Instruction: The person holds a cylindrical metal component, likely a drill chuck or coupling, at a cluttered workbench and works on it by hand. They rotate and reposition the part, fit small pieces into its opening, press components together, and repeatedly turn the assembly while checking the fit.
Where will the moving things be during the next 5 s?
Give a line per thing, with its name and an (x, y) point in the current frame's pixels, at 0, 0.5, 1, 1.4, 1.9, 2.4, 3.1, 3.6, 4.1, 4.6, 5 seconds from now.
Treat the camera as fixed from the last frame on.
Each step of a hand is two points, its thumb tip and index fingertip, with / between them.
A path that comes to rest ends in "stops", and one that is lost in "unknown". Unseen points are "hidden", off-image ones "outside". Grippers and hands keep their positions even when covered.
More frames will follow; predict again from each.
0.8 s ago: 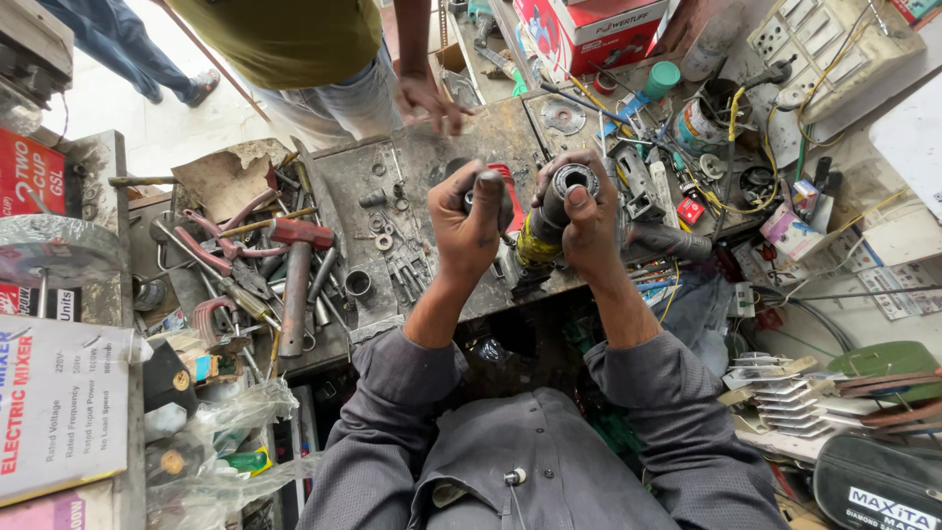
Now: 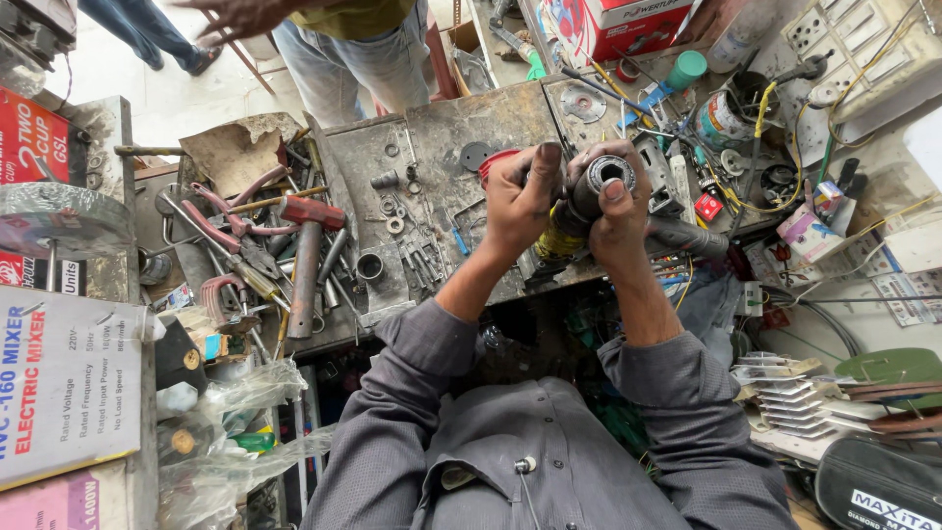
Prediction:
yellow and black hammer drill: (577, 215) (588, 205) (590, 212) (596, 216) (595, 207) (599, 203) (557, 162) (533, 160) (526, 154) (512, 152) (509, 155)
dark metal cylindrical piston: (539, 177) (542, 175) (553, 171) (557, 180) hidden hidden (567, 99) (499, 91) (537, 60) (583, 129) (585, 152)
dark grey rag: (555, 188) (560, 185) (568, 187) (567, 196) (658, 201) (634, 202) (581, 252) stops
red plastic jar: (499, 171) (499, 171) (499, 171) hidden hidden hidden (575, 165) (544, 190) stops
left hand: (557, 128)/(560, 175) (568, 143)/(567, 155) (579, 117)/(573, 177) (565, 143)/(576, 172) (634, 199)/(599, 160) (632, 198)/(620, 162) (586, 157)/(595, 83) (568, 143)/(547, 111) (565, 137)/(532, 93) (559, 140)/(527, 95) (556, 146)/(525, 100)
right hand: (615, 176)/(588, 152) (617, 169)/(591, 150) (623, 175)/(594, 157) (623, 187)/(589, 145) (632, 166)/(570, 140) (622, 205)/(627, 171) (596, 144)/(597, 102) (510, 131)/(490, 89) (525, 72)/(507, 57) (548, 140)/(603, 74) (547, 162)/(609, 81)

